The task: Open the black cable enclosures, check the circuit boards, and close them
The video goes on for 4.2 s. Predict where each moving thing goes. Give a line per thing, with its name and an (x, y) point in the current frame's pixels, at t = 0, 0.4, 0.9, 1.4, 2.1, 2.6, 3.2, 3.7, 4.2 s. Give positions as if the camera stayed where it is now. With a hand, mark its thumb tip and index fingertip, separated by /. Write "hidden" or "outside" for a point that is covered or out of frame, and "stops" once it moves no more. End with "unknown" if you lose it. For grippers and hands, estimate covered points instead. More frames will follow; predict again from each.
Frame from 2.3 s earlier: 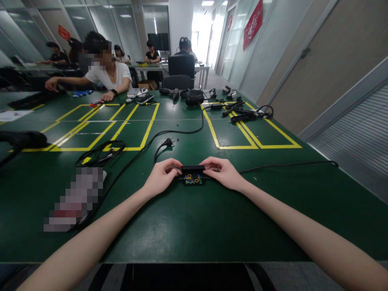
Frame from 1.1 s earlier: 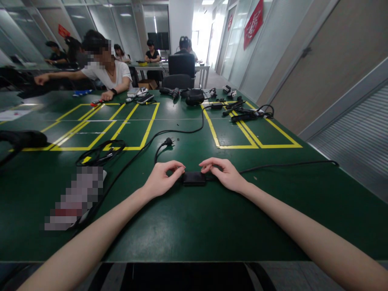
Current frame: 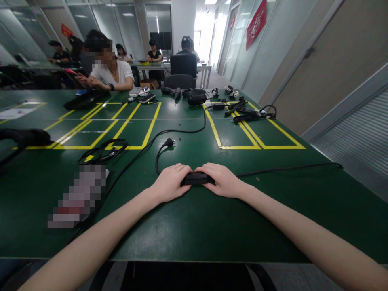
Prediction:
black power cord with inline circuit board: (196, 179) (196, 181) (196, 183) (193, 180) (191, 177) (194, 177) (191, 180) (228, 141) (270, 134)
black plastic enclosure lid: (196, 177) (196, 179) (196, 181) (191, 178) (191, 175) (194, 176) (191, 178) (228, 139) (270, 132)
black plastic enclosure base: (196, 183) (196, 184) (196, 186) (195, 184) (191, 180) (194, 181) (191, 184) (227, 144) (269, 137)
left hand: (188, 184)/(190, 178) (193, 186)/(189, 183) (197, 191)/(190, 186) (197, 183)/(188, 185) (194, 183)/(186, 179) (193, 179)/(187, 183) (195, 184)/(186, 185) (189, 175)/(191, 157) (192, 184)/(197, 178)
right hand: (202, 182)/(194, 176) (200, 186)/(193, 179) (198, 190)/(197, 183) (203, 184)/(194, 177) (199, 182)/(191, 174) (198, 181)/(192, 175) (198, 191)/(185, 178) (231, 144)/(226, 134) (265, 137)/(269, 130)

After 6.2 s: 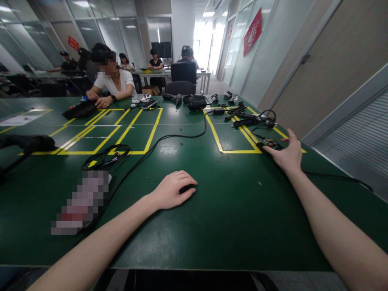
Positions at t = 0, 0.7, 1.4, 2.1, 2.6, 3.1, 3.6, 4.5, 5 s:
black power cord with inline circuit board: (273, 145) (259, 148) (203, 193) (201, 187) (201, 186) (200, 186) (198, 184) stops
black plastic enclosure base: (263, 146) (249, 148) (203, 202) (202, 197) stops
left hand: (195, 190)/(198, 188) (195, 190)/(197, 190) (200, 201)/(199, 187) (199, 202)/(200, 173) (192, 184)/(195, 180) (193, 186)/(195, 182) (189, 183)/(193, 177) (184, 183)/(189, 177) (183, 183)/(183, 183)
right hand: (264, 146)/(286, 131) (251, 150)/(254, 145) (204, 200)/(195, 191) (201, 192)/(193, 177) (206, 193)/(191, 180) (204, 191)/(196, 183) (205, 179)/(200, 176) (213, 185)/(205, 177) (217, 182)/(220, 185)

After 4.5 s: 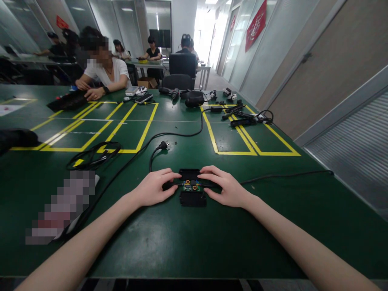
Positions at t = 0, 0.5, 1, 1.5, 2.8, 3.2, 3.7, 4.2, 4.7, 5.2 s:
black power cord with inline circuit board: (192, 186) (190, 184) (193, 185) (193, 198) (193, 194) (193, 193) stops
left hand: (176, 185)/(182, 179) (175, 185)/(175, 185) (175, 186)/(174, 190) (176, 196)/(173, 200) (176, 194)/(177, 195) (178, 192)/(182, 193) (178, 191)/(180, 193) (178, 193)/(177, 194) (185, 195)/(187, 178) (185, 195)/(188, 184)
right hand: (206, 188)/(198, 180) (209, 185)/(212, 187) (210, 184)/(209, 186) (212, 195)/(214, 197) (208, 193)/(203, 192) (206, 196)/(204, 197) (203, 197)/(204, 196) (202, 194)/(202, 192) (200, 193)/(191, 179) (203, 192)/(192, 179)

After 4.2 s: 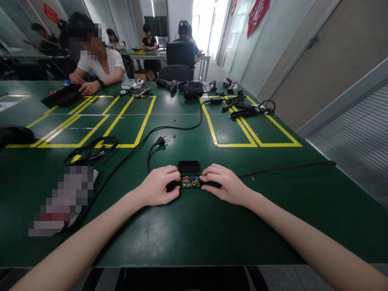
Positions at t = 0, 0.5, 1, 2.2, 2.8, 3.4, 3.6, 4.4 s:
black plastic enclosure lid: (189, 167) (188, 166) (189, 169) (191, 171) (191, 169) (193, 171) (193, 181) (192, 181)
left hand: (177, 186)/(177, 187) (184, 188)/(186, 171) (184, 188)/(187, 177) (184, 190)/(186, 180) (184, 189)/(186, 178) (183, 189)/(186, 176) (185, 188)/(186, 178) (187, 188)/(185, 182)
right hand: (201, 186)/(201, 185) (200, 185)/(191, 172) (202, 185)/(191, 172) (203, 174)/(198, 175) (202, 173)/(199, 174) (204, 170)/(198, 164) (204, 170)/(198, 170) (198, 186)/(193, 178)

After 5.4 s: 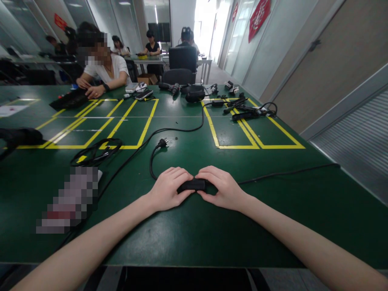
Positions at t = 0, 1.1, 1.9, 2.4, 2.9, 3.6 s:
black power cord with inline circuit board: (195, 185) (190, 185) (191, 186) (194, 185) (194, 188) (208, 164)
black plastic enclosure lid: (195, 184) (190, 184) (191, 184) (194, 184) (194, 186) (208, 163)
black plastic enclosure base: (195, 188) (190, 189) (191, 190) (193, 189) (194, 192) (208, 168)
left hand: (194, 190)/(193, 183) (195, 192)/(194, 180) (194, 191)/(191, 182) (193, 193)/(198, 176) (186, 189)/(188, 184) (184, 179)/(196, 161)
right hand: (199, 189)/(194, 182) (201, 193)/(195, 192) (199, 190)/(199, 186) (199, 187)/(203, 185) (194, 197)/(189, 184) (208, 171)/(210, 164)

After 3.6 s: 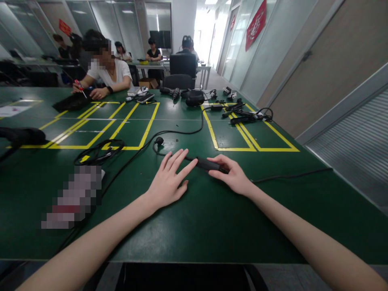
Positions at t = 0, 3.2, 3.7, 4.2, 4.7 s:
black power cord with inline circuit board: (208, 165) hidden (198, 189) (197, 186) (196, 185)
black plastic enclosure lid: (208, 163) hidden hidden (191, 169) (192, 169)
black plastic enclosure base: (207, 168) hidden (200, 196) (199, 200) (197, 194)
left hand: (184, 179)/(196, 162) (185, 185)/(191, 179) (193, 192)/(195, 180) (194, 197)/(198, 173) (190, 186)/(195, 175)

